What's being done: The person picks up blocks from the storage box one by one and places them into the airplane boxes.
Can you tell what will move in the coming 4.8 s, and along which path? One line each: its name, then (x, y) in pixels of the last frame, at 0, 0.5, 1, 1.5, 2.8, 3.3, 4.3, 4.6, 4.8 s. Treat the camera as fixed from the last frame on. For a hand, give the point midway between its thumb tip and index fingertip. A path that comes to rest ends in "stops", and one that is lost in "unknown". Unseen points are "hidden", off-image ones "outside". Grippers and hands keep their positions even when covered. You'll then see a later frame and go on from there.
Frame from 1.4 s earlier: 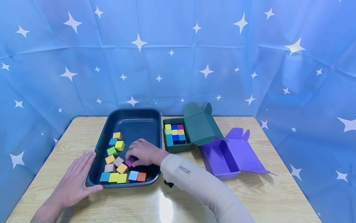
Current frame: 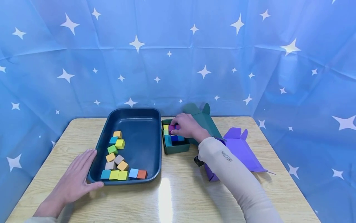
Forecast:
dark purple block: (172, 129) (176, 137) (175, 140) stops
red-orange block: (142, 174) (142, 174) (142, 174) (142, 174) (142, 174) (141, 169) (143, 165) (146, 151) (157, 139)
right hand: (175, 130) (180, 138) (179, 141) (179, 143) (149, 158) (145, 170) (148, 168) (151, 153) (161, 141)

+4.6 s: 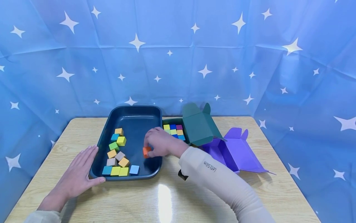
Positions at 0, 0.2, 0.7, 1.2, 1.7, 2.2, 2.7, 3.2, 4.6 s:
red-orange block: (146, 152) (158, 140) (180, 135) (183, 139) (182, 141) (182, 142) (182, 143) hidden hidden
right hand: (151, 153) (161, 141) (184, 136) (188, 142) (186, 142) (186, 142) (185, 143) (185, 143) (172, 140)

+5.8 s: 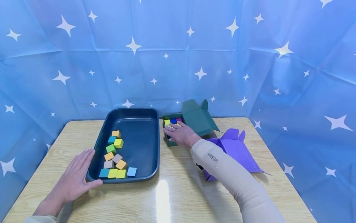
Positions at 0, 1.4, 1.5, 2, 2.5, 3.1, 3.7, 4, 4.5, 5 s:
green cardboard box: (187, 126) (205, 123) (206, 123) (207, 123) (213, 123) (223, 123) (232, 123) stops
purple cardboard box: (227, 156) (231, 160) (231, 160) (231, 161) (232, 163) (233, 166) stops
right hand: (170, 135) (188, 130) (188, 130) (190, 129) (198, 130) (208, 130) (216, 129) (218, 129) unknown

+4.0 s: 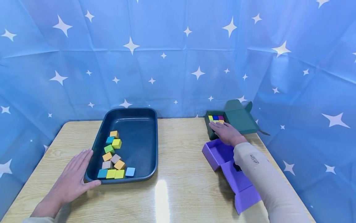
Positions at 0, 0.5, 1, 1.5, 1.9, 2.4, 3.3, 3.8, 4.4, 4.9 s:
purple cardboard box: (232, 164) (232, 164) (232, 164) (232, 164) (232, 162) (230, 161) (217, 162) (203, 158) (194, 153) (190, 154)

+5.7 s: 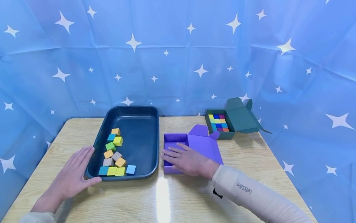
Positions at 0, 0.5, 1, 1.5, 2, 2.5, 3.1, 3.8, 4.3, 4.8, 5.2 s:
dark blue storage tray: (127, 142) (127, 142) (122, 143) (118, 143) (115, 143) stops
purple cardboard box: (189, 152) (191, 152) (184, 151) (178, 150) (180, 145) (180, 144) (179, 143) (180, 141) stops

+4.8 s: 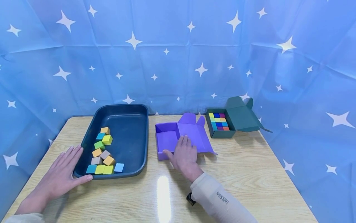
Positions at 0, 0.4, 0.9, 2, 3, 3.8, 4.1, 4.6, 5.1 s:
right hand: (177, 143) (178, 143) (179, 143) (176, 157) stops

